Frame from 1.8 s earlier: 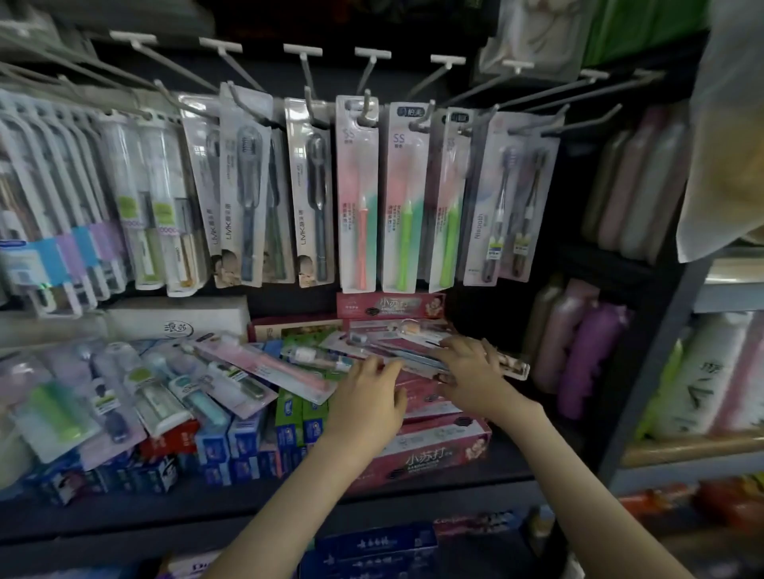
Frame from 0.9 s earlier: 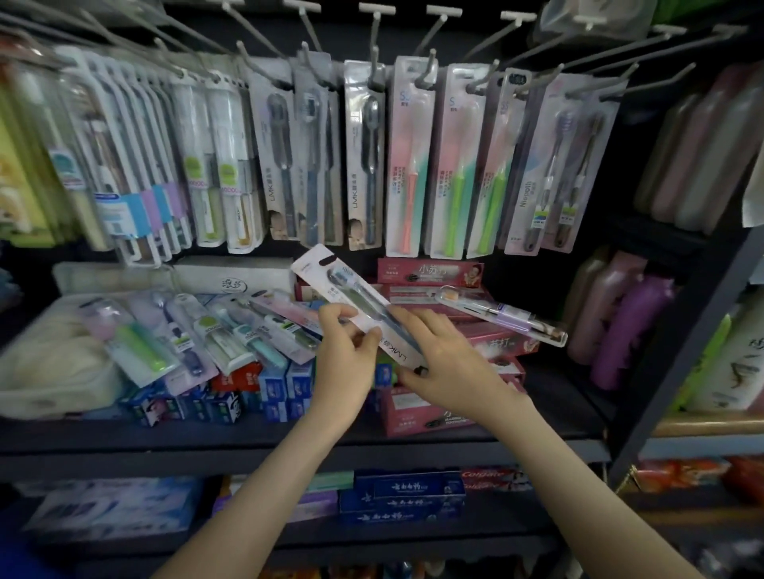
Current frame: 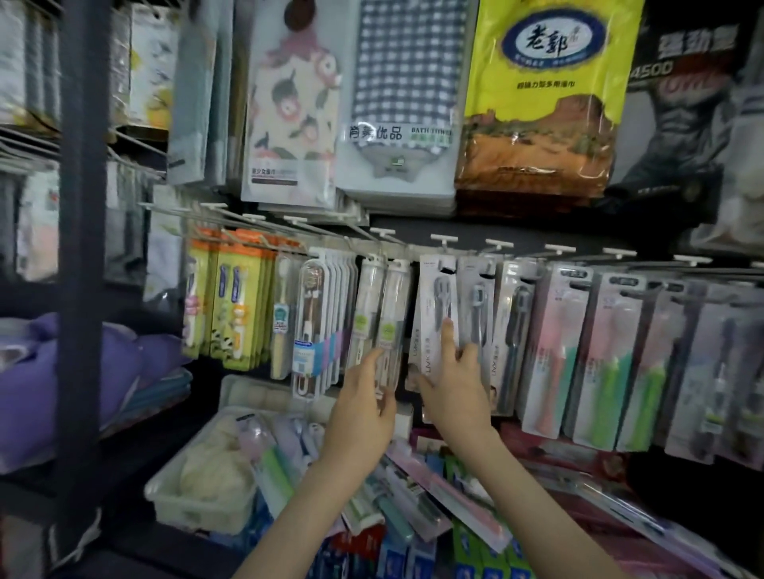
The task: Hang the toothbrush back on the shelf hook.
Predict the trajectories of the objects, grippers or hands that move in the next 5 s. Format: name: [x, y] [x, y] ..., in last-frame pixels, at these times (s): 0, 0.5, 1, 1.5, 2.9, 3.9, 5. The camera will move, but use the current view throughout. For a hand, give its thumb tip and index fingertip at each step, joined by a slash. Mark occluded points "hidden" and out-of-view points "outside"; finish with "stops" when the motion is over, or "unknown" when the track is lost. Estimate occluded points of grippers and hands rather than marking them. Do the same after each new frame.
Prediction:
gray toothbrush in white card pack: [439, 320] [473, 333] stops
orange-headed toothbrush in clear case with purple label: [663, 531] [663, 531] [663, 541] [639, 544] [332, 361] [297, 333] [297, 333]
green toothbrush in pink card pack: [270, 468] [270, 468] [270, 468] [270, 468] [270, 468] [272, 468] [232, 480]
left hand: [393, 382]/[385, 339] [446, 436]/[446, 397] [546, 529]/[544, 492] [568, 532]/[542, 497] [275, 356]/[273, 311] [248, 478]/[248, 446] outside/[226, 541]
right hand: [414, 364]/[453, 312] [521, 450]/[520, 423] [664, 544]/[660, 509] [646, 566]/[641, 521] [308, 352]/[345, 286] [282, 445]/[307, 383] [200, 506]/[239, 440]

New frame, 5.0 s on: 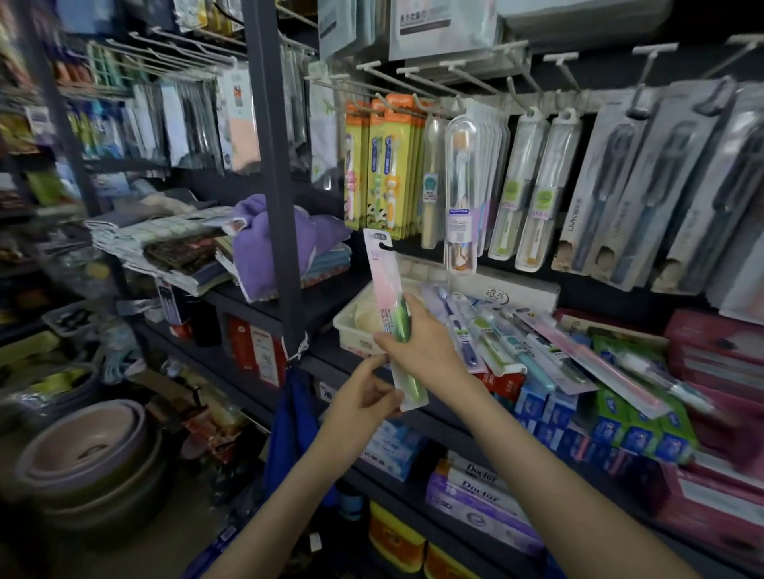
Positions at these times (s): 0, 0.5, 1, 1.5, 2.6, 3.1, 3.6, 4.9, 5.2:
green toothbrush in pink card pack: [395, 320] [501, 312] [490, 324] [555, 270] outside outside outside stops
blue toothbrush in lilac card pack: [455, 327] [452, 326] [420, 350] [448, 270] [683, 224] outside outside outside outside
left hand: [404, 387]/[398, 354] [457, 352]/[442, 336] [428, 388]/[418, 375] [448, 351]/[443, 335] [653, 316]/[655, 303] [738, 342]/[751, 323] outside [760, 389]/outside [603, 399]/[597, 363]
right hand: [376, 329]/[400, 290] [514, 346]/[528, 302] [515, 364]/[527, 317] [556, 326]/[595, 264] outside outside outside outside [638, 384]/[643, 360]

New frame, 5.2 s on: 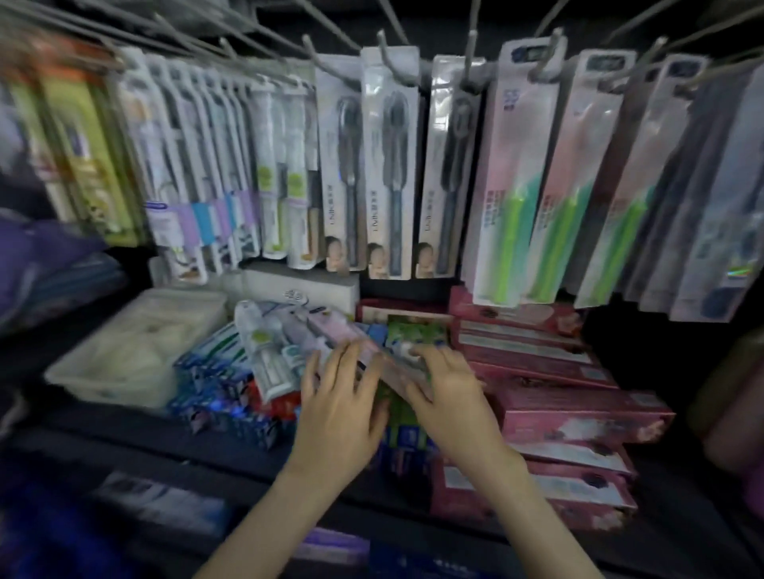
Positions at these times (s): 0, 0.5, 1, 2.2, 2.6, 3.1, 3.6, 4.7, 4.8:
pink toothbrush in clear tube: [412, 352] [412, 352] [398, 350] [58, 147] [80, 133] [102, 137] [92, 131] [119, 170] [119, 170]
pink toothbrush in pink card pack: [364, 349] [364, 349] [364, 349] hidden hidden hidden hidden [339, 342] [340, 345]
left hand: [380, 401]/[373, 362] [344, 398]/[331, 374] [371, 366]/[353, 335] [75, 148]/[83, 155] [16, 133]/[4, 100] [16, 228]/outside outside [306, 377]/[308, 340] [310, 379]/[310, 343]
right hand: [407, 378]/[412, 350] [408, 355]/[420, 330] [405, 363]/[405, 340] [68, 195]/[64, 133] [109, 170]/[67, 77] [127, 201]/[103, 109] [111, 205]/[72, 105] [370, 367]/[391, 357] [370, 370]/[391, 357]

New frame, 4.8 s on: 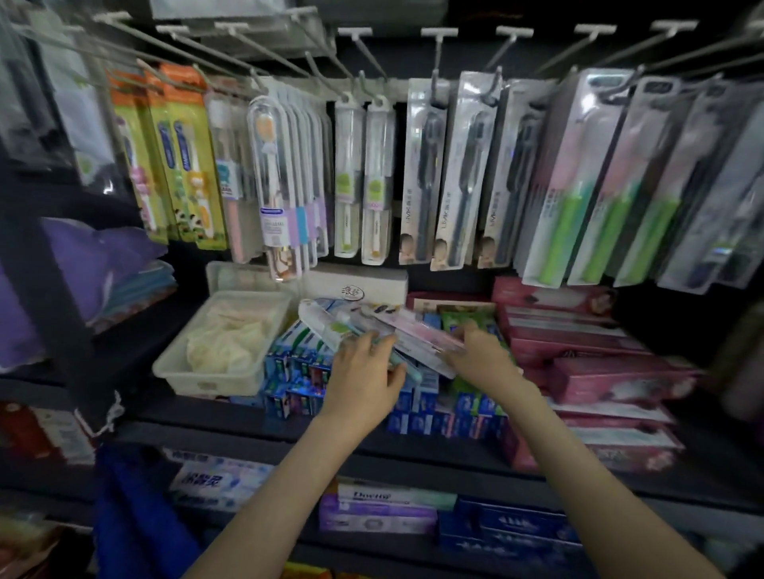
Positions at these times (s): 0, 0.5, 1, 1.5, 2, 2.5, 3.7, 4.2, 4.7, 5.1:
pink toothbrush in pink card pack: [420, 330] [432, 300] [574, 228] [686, 181] [716, 172] [684, 179] [690, 176] stops
dark toothbrush in lilac card pack: [412, 346] [412, 346] [412, 346] [412, 346] [412, 346] [412, 346] [463, 331] [454, 325] [494, 205] [676, 192]
left hand: [401, 359]/[392, 329] [419, 300]/[383, 275] [524, 232]/[511, 176] [610, 224]/[610, 139] [611, 207]/[615, 132] [595, 238]/[605, 169] [431, 382]/[426, 366] [440, 338]/[443, 324] [461, 262]/[473, 257] [551, 244]/[555, 183]
right hand: [444, 350]/[458, 339] [457, 341]/[467, 278] [549, 285]/[602, 199] [661, 245]/[737, 160] [669, 210]/outside [631, 222]/[707, 169] [483, 373]/[495, 343] [476, 395]/[490, 329] [448, 283]/[496, 198] [602, 274]/[663, 188]

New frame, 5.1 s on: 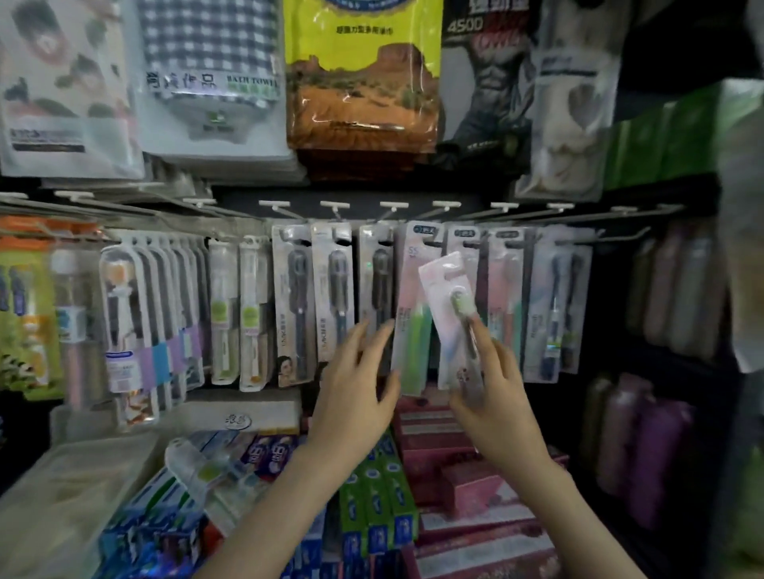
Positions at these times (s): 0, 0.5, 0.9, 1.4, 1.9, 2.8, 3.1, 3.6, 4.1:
dark toothbrush in lilac card pack: [457, 328] [576, 326] [595, 313] [594, 288] [593, 286] hidden hidden hidden hidden
teal toothbrush in clear tube: hidden hidden hidden hidden hidden [243, 478] [254, 480] [261, 449] [165, 368]
left hand: [399, 364]/[393, 311] [454, 365]/[454, 312] [515, 341]/[519, 285] [545, 339]/[548, 284] [535, 346]/[542, 289] [234, 548]/[233, 499] [242, 550]/[238, 506] [265, 435]/[270, 446] [172, 396]/[167, 397]
right hand: [449, 385]/[471, 313] [544, 368]/[586, 305] [566, 364]/[607, 303] [569, 334]/[610, 281] [563, 320]/[602, 276] [258, 495]/[269, 474] [276, 503]/[276, 498] [296, 493]/[282, 455] [167, 444]/[154, 376]

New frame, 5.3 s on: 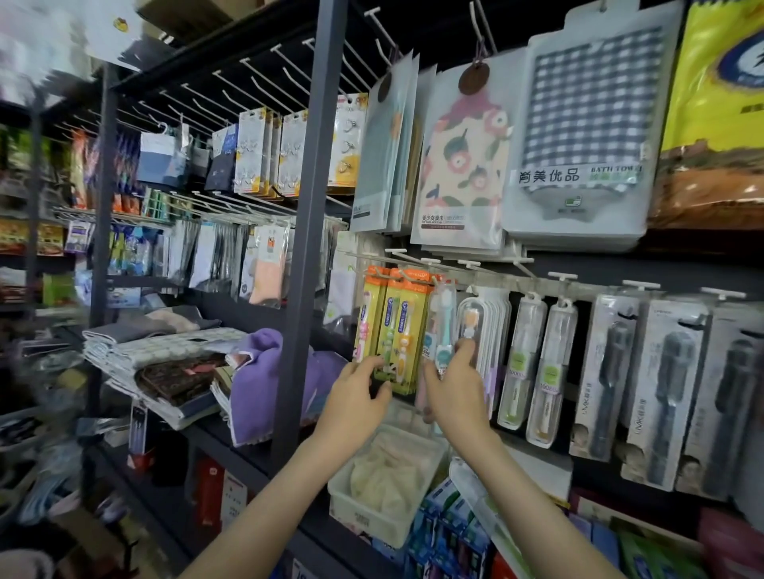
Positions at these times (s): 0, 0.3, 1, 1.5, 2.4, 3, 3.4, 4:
toothbrush in clear case with green label: [483, 513] [483, 513] [469, 478] [499, 527] [582, 413] [540, 378] [533, 365] [522, 364]
left hand: [388, 381]/[387, 356] [387, 385]/[387, 357] [410, 466]/[410, 434] [496, 534]/[479, 534] [488, 380]/[474, 324] [472, 375]/[476, 317] [475, 374]/[480, 319] [481, 446]/[486, 399]
right hand: [426, 355]/[447, 341] [424, 355]/[447, 333] [459, 483]/[474, 454] [528, 563]/[528, 526] [544, 399]/[579, 334] [512, 362]/[543, 308] [509, 368]/[549, 320] [501, 470]/[516, 443]

